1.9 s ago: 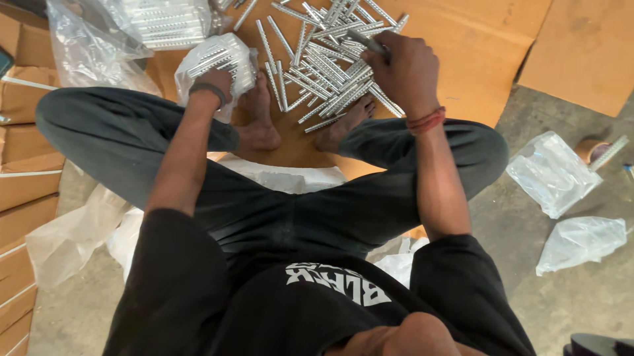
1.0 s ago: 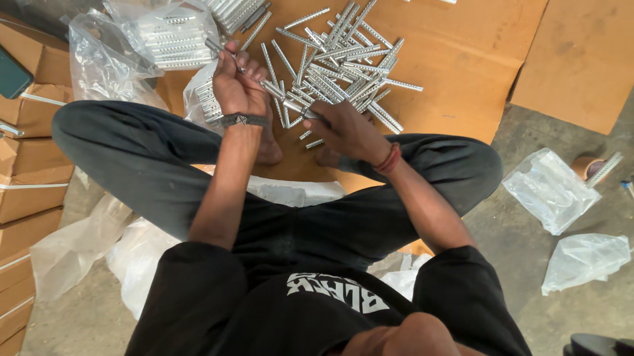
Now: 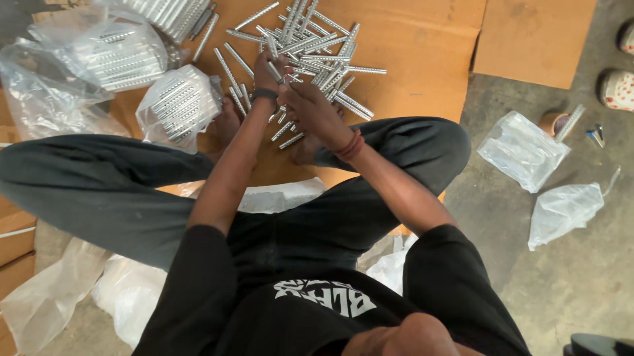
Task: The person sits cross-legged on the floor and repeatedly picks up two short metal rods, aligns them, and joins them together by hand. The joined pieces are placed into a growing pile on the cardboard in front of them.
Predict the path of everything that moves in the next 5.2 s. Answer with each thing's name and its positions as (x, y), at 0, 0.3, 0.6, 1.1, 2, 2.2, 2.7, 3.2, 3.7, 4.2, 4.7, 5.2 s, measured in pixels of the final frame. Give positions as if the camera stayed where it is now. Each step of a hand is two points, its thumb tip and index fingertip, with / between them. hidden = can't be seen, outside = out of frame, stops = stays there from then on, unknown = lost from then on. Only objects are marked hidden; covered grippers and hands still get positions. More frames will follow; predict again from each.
dark-handled steel plug gauge: (283, 84) (302, 87) (535, 18) (549, 24) (551, 27) (544, 30) (548, 30) (583, 59) (563, 50) (544, 40) (531, 31) (536, 48)
heap of silver rods: (302, 64) (302, 64) (310, 53) (304, 63) (300, 106) (297, 106) (329, 76) (329, 76) (320, 107) (304, 125) (299, 138) (299, 138)
perforated silver rod: (257, 16) (257, 16) (257, 16) (257, 16) (257, 16) (257, 16) (274, 60) hidden hidden hidden hidden hidden
perforated silver rod: hidden hidden hidden hidden outside outside outside outside outside outside (303, 7) hidden
left hand: (276, 53)/(274, 51) (289, 44)/(270, 25) (320, 25)/outside (322, 80)/(328, 70) (367, 136)/(375, 126) (353, 154)/(369, 145) (277, 68)/(278, 56) (373, 110)/(385, 97) (346, 142)/(365, 137) (316, 125)/(323, 112) (305, 76)/(298, 60) (250, 55)/(234, 38)
right hand: (283, 92)/(288, 107) (309, 100)/(313, 114) (518, 30)/(491, 45) (548, 39)/(510, 45) (556, 44)/(520, 49) (551, 49)/(515, 53) (554, 53)/(517, 49) (585, 80)/(553, 73) (571, 70)/(543, 69) (548, 59)/(521, 54) (538, 49)/(510, 49) (544, 63)/(515, 68)

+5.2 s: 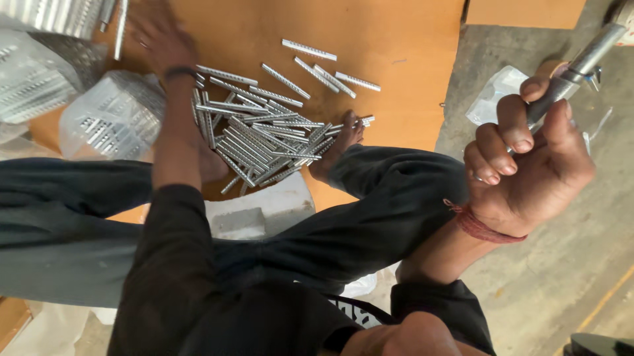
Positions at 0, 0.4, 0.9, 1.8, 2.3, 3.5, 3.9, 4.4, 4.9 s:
dark-handled steel plug gauge: (565, 85) (561, 80) (561, 70) (566, 81) (552, 32) (374, 80) (374, 81) (360, 88) (319, 91)
small clear plastic bag of rods: (111, 119) (111, 119) (111, 119) (111, 119) (111, 119) (120, 97) (119, 105) stops
left hand: (187, 31)/(159, 9) (159, 37)/(122, 38) (318, 45)/(322, 17) (332, 119)/(348, 105) (212, 73)/(205, 60) (111, 84)/(74, 65) (133, 100)/(83, 78) (107, 96)/(98, 90) (174, 130)/(167, 122)
right hand: (572, 106)/(533, 110) (571, 109)/(532, 100) (559, 92)/(529, 83) (571, 92)/(542, 90) (562, 32)/(532, 53) (366, 83)/(356, 84) (365, 82)/(359, 86) (349, 95)/(343, 98) (310, 101)/(311, 104)

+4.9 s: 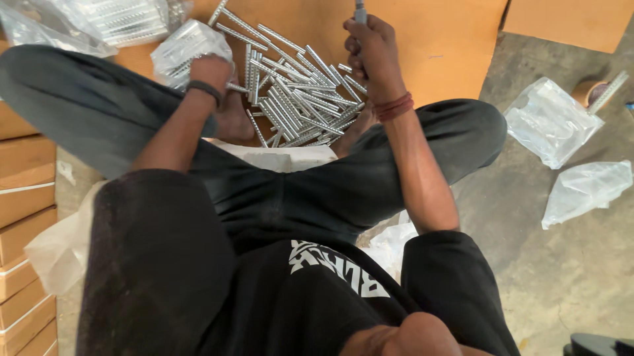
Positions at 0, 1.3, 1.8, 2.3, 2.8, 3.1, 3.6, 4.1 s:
dark-handled steel plug gauge: (361, 17) (303, 55) (316, 50) (315, 64) (320, 57) (297, 48) (307, 57) (291, 57)
perforated silver rod: (220, 83) outside outside (289, 20) hidden hidden hidden hidden
perforated silver rod: hidden hidden hidden hidden hidden hidden (189, 53) (229, 16)
left hand: (227, 81)/(224, 73) outside outside outside (235, 52)/(226, 45) (205, 67)/(199, 62) (195, 73)/(176, 53) outside
right hand: (351, 25)/(352, 31) (297, 59)/(304, 68) (310, 55)/(318, 66) (310, 72)/(321, 76) (312, 61)/(326, 70) (292, 54)/(305, 60) (301, 61)/(315, 66) (284, 65)/(300, 71)

